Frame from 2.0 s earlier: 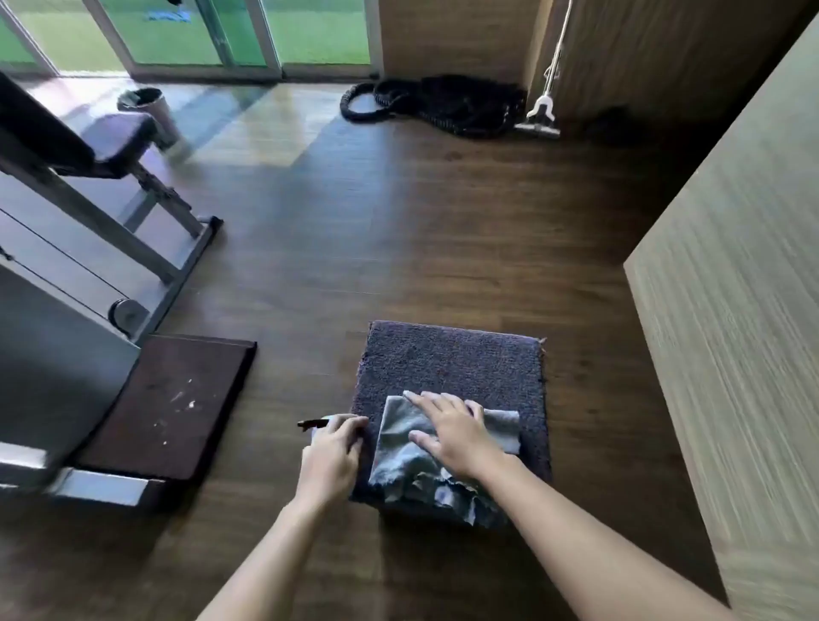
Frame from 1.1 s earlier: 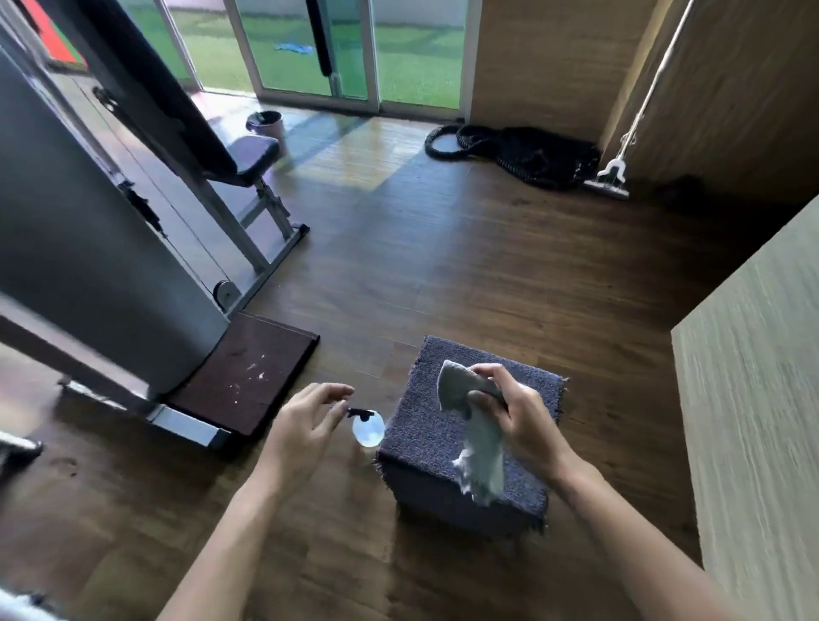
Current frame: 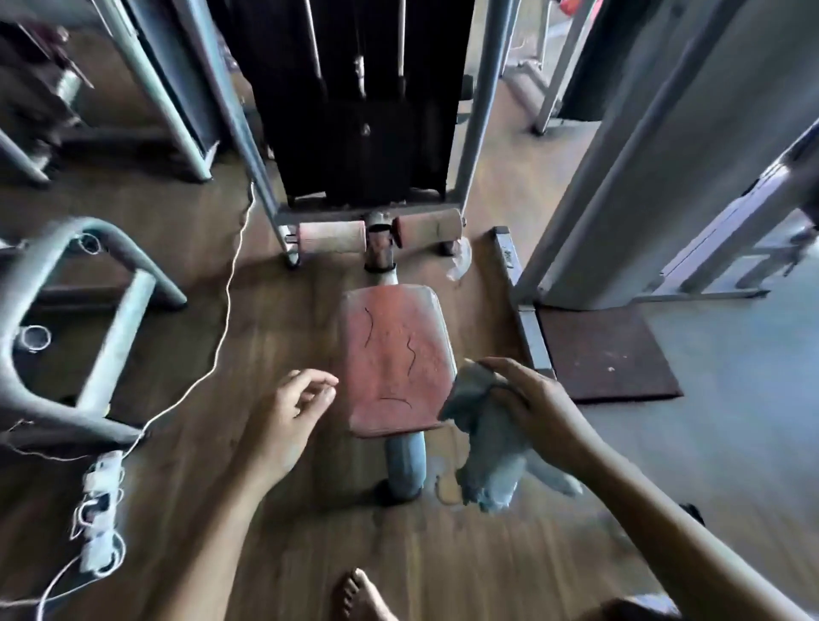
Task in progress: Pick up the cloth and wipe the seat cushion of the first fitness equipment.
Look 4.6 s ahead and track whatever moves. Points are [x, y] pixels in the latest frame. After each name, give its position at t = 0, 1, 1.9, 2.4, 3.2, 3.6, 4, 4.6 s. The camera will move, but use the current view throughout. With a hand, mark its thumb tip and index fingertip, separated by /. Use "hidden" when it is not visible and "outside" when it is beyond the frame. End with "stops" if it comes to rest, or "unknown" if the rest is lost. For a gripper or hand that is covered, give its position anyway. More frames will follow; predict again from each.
grey cleaning cloth: [493, 438] [379, 401] [386, 382] [395, 394] [417, 377] [407, 373] [369, 306] [366, 309]
left hand: [333, 391]/[340, 385] [343, 371]/[346, 367] [344, 374]/[344, 364] [344, 375]/[343, 364] [356, 370]/[346, 360] [356, 371]/[347, 360] [353, 371]/[344, 361] [347, 378]/[342, 367]
right hand: [496, 393]/[476, 367] [376, 383]/[372, 368] [381, 380]/[380, 363] [387, 402]/[382, 386] [415, 386]/[403, 375] [402, 376]/[391, 364] [360, 308]/[355, 296] [357, 312]/[352, 303]

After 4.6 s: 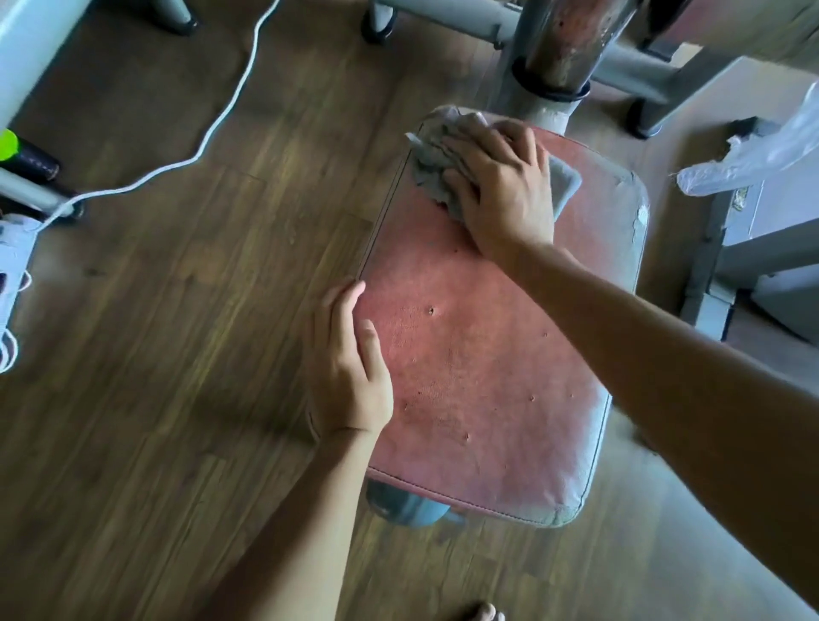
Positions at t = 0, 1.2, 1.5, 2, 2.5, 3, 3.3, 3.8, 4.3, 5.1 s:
grey cleaning cloth: [476, 169] [529, 356] [534, 411] [506, 453] [408, 540] [344, 483] [343, 478] [335, 493] [403, 507] [451, 521]
left hand: [359, 320]/[361, 285] [383, 320]/[389, 287] [393, 336]/[403, 307] [403, 382]/[422, 363] [389, 394]/[413, 378] [383, 377]/[402, 379] [380, 372]/[401, 385] [381, 369]/[402, 377] [381, 380]/[399, 384] [408, 382]/[417, 376]
right hand: [452, 168]/[450, 138] [510, 364]/[511, 322] [511, 406]/[525, 367] [488, 437]/[504, 396] [412, 539]/[424, 518] [349, 480]/[354, 471] [343, 470]/[349, 466] [330, 485]/[342, 474] [399, 497]/[403, 492] [481, 513]/[489, 513]

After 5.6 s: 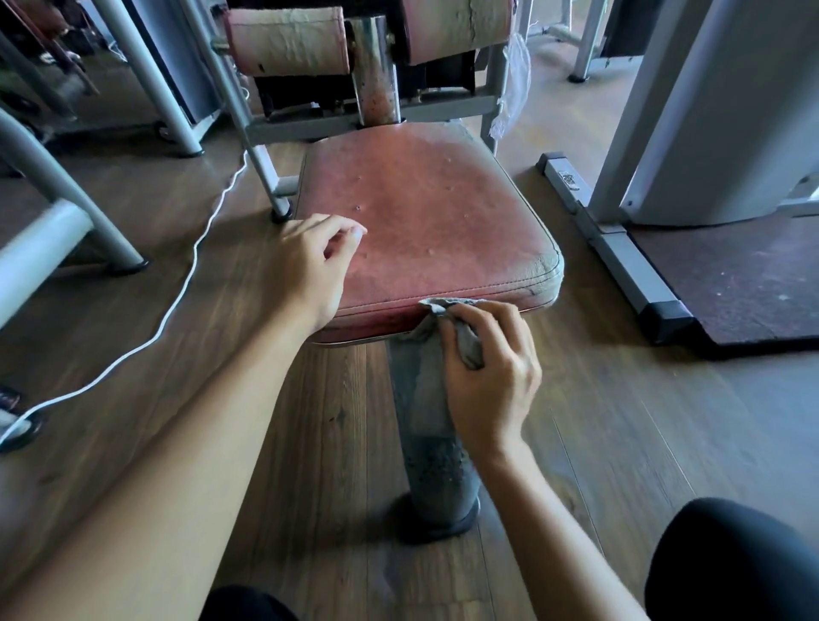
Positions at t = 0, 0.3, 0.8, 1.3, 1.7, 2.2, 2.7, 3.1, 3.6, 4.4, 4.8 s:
grey cleaning cloth: [444, 341] [444, 342] [523, 320] [494, 232] [479, 232] [468, 208] [467, 192] [470, 194] [565, 188] [577, 284] [578, 281]
left hand: [353, 226]/[365, 236] [351, 227]/[365, 234] [352, 223]/[364, 234] [362, 225]/[367, 235] [384, 212]/[383, 211] [366, 223]/[369, 215] [381, 221]/[376, 211] [387, 210]/[381, 210] [436, 229]/[426, 214] [465, 208]/[435, 211] [452, 217]/[434, 217]
right hand: [450, 317]/[454, 313] [466, 306]/[467, 304] [551, 282]/[556, 281] [476, 183]/[479, 169] [444, 211]/[447, 194] [450, 204]/[445, 186] [443, 185]/[435, 177] [443, 181]/[432, 178] [553, 162]/[543, 151] [566, 254]/[554, 241] [566, 247]/[554, 232]

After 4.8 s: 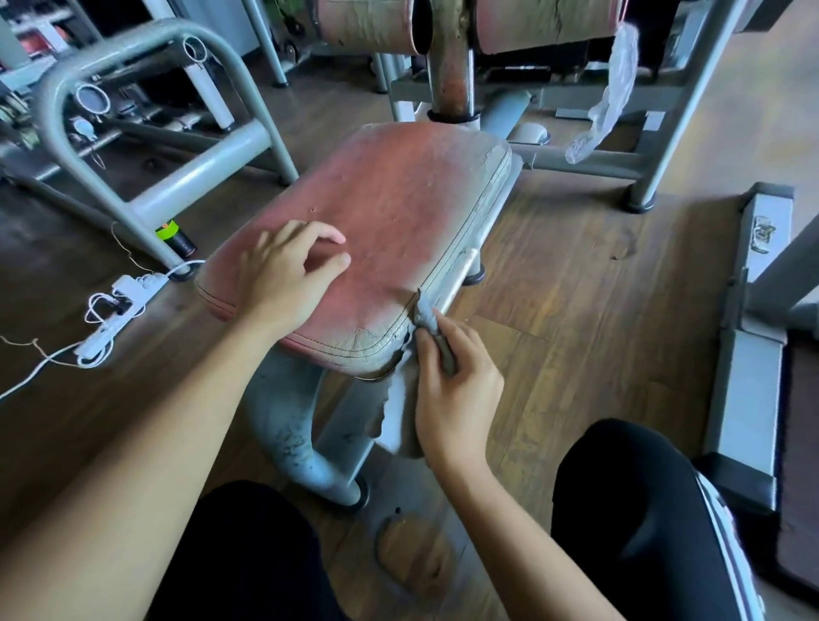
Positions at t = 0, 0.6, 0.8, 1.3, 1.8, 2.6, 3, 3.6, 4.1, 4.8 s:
grey cleaning cloth: [412, 374] [454, 272] [441, 322] [473, 240] [479, 225] [462, 160] [480, 138] [468, 140] [441, 130] [440, 126]
left hand: [344, 251]/[340, 244] [377, 227]/[380, 212] [377, 225]/[381, 207] [389, 209]/[389, 188] [388, 206]/[389, 191] [376, 172]/[370, 163] [376, 182]/[370, 170] stops
right hand: [424, 333]/[422, 311] [480, 235]/[471, 232] [456, 277]/[449, 267] [493, 204]/[484, 206] [487, 182]/[485, 165] [446, 139]/[453, 134] [462, 124]/[474, 131] [446, 122]/[458, 136] [427, 112]/[407, 109] [413, 104]/[408, 118]

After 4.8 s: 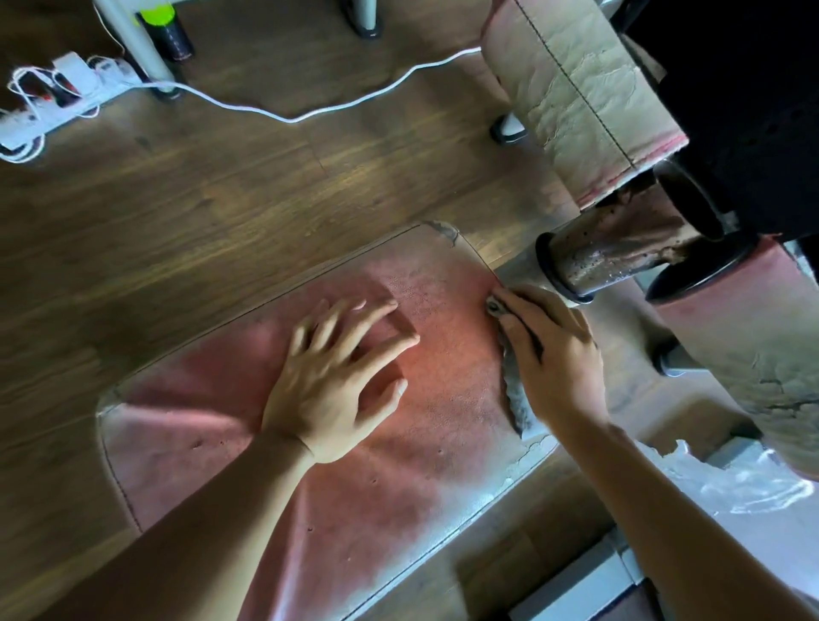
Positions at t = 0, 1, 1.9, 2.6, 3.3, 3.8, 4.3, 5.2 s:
grey cleaning cloth: [516, 371] [480, 297] [448, 486] [428, 505] [306, 507] [248, 495] [207, 460] [220, 373]
left hand: [398, 376]/[406, 334] [398, 376]/[407, 331] [331, 360]/[363, 348] [328, 367]/[365, 358] [316, 365]/[345, 380] [303, 360]/[313, 383] [233, 387]/[262, 409] [192, 423]/[270, 371]
right hand: [510, 312]/[497, 292] [466, 248]/[461, 227] [431, 456]/[460, 427] [431, 472]/[469, 454] [307, 486]/[349, 487] [249, 482]/[303, 470] [196, 517]/[247, 492] [231, 476]/[261, 464]

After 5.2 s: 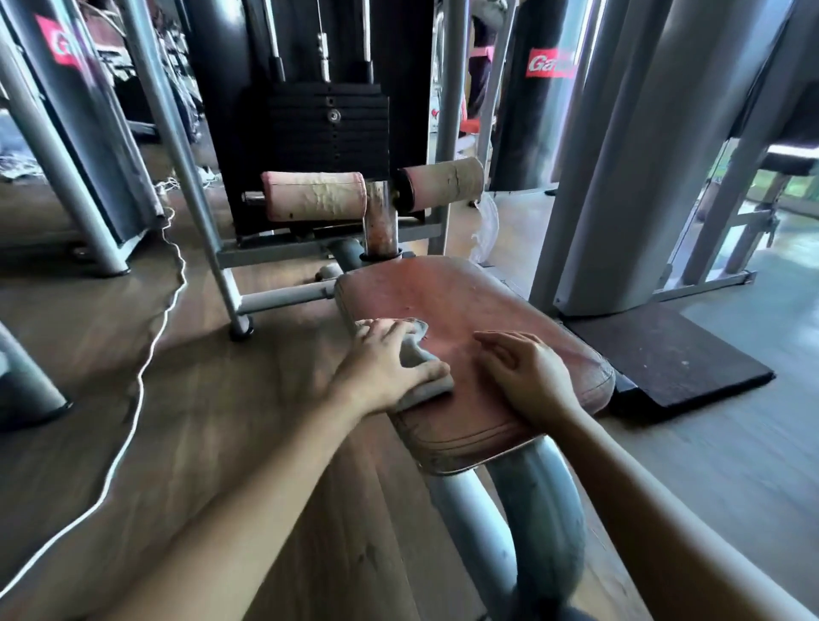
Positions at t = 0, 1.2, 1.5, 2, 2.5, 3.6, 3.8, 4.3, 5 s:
grey cleaning cloth: [412, 365] [385, 449] [395, 481] [393, 476] [358, 384] [360, 387] [357, 380] [343, 338] [339, 319]
left hand: [446, 360]/[416, 332] [364, 412]/[367, 396] [388, 447]/[384, 433] [389, 436]/[385, 428] [351, 349]/[351, 347] [361, 352]/[357, 343] [355, 343]/[351, 336] [342, 304]/[340, 301] [330, 280]/[331, 281]
right hand: [482, 353]/[475, 336] [406, 351]/[400, 345] [410, 346]/[403, 345] [410, 344]/[401, 340] [404, 331]/[396, 314] [395, 317]/[394, 296] [395, 318]/[393, 295] [385, 301]/[386, 280] [383, 299]/[388, 281]

